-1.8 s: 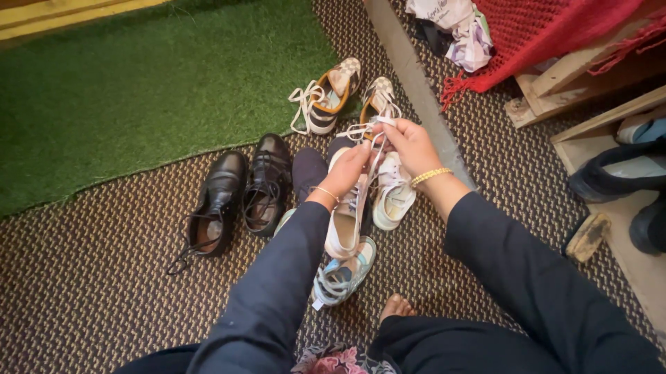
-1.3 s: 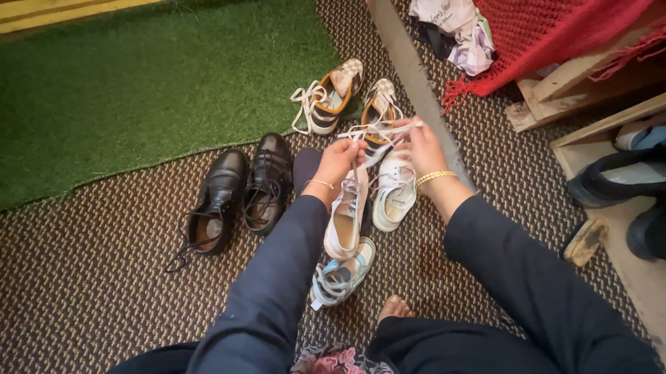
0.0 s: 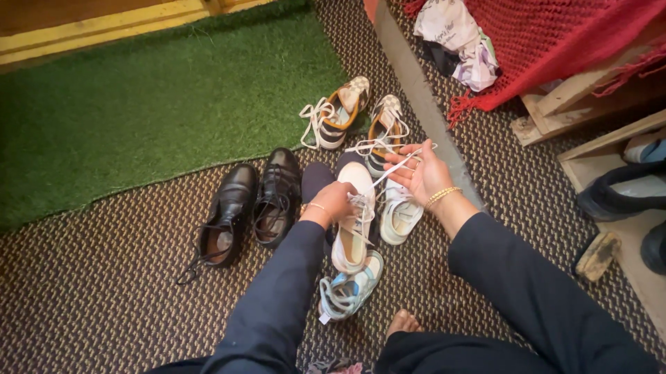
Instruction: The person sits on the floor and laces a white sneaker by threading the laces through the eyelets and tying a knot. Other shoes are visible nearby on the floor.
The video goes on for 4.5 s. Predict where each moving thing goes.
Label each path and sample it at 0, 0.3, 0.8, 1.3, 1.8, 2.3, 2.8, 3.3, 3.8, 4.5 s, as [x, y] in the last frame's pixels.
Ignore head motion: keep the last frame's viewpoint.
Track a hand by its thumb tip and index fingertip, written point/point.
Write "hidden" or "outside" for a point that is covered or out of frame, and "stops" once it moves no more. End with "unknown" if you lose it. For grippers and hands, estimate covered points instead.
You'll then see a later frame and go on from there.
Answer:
left hand: [353, 211]/[354, 194] [368, 188]/[361, 190] [368, 190]/[362, 189] [359, 186]/[362, 176] [348, 173]/[349, 158] [348, 183]/[347, 174] [367, 169]/[367, 172] [332, 207]/[328, 200] [371, 183]/[361, 156] [355, 194]/[361, 191]
right hand: [430, 140]/[404, 151] [427, 140]/[401, 154] [423, 141]/[400, 154] [421, 142]/[399, 158] [419, 151]/[402, 168] [401, 161]/[393, 175] [368, 193]/[359, 198] [380, 190]/[371, 194] [372, 188]/[364, 197] [364, 199]/[365, 194]

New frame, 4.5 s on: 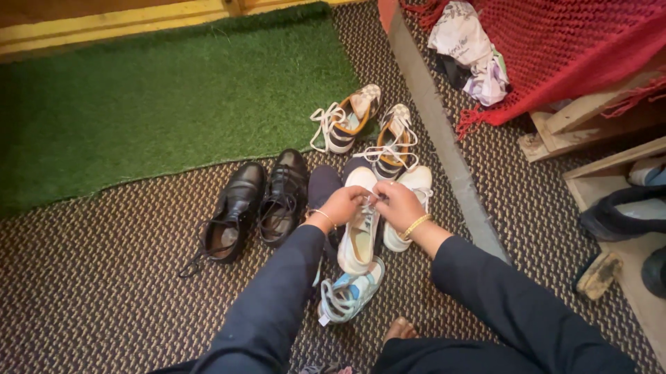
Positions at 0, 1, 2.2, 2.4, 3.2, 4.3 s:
left hand: [364, 198]/[371, 196] [364, 207]/[365, 200] [356, 198]/[352, 191] [333, 180]/[335, 179] [347, 182]/[354, 187] [364, 200]/[359, 195]
right hand: [374, 203]/[375, 198] [372, 202]/[375, 197] [373, 206]/[372, 211] [382, 215]/[383, 222] [381, 193]/[380, 198] [367, 209]/[362, 202]

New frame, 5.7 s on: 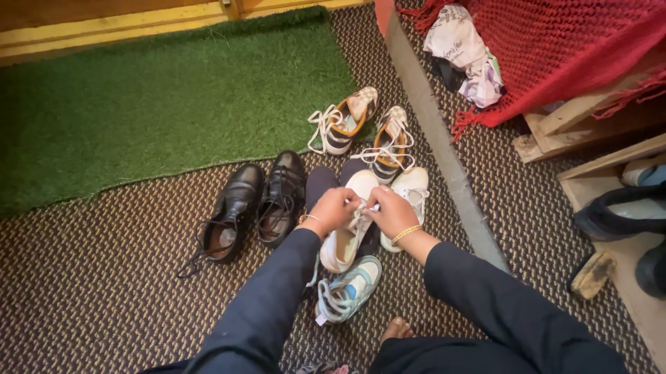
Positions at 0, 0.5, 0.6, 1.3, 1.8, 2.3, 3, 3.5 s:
white lace-up sneaker: [349, 222] [356, 211] [359, 208] [413, 182] [476, 139] [469, 134] [510, 111] [520, 111]
left hand: [356, 205]/[356, 204] [352, 227]/[341, 197] [347, 224]/[337, 208] [380, 213]/[386, 195] [435, 207]/[421, 203] [432, 194]/[450, 176] [439, 171]/[479, 151] [519, 192]/[515, 158]
right hand: [364, 211]/[374, 204] [366, 228]/[383, 220] [366, 230]/[386, 226] [431, 204]/[442, 183] [466, 188]/[484, 159] [472, 199]/[505, 154] [491, 194]/[548, 141] [494, 174]/[537, 141]

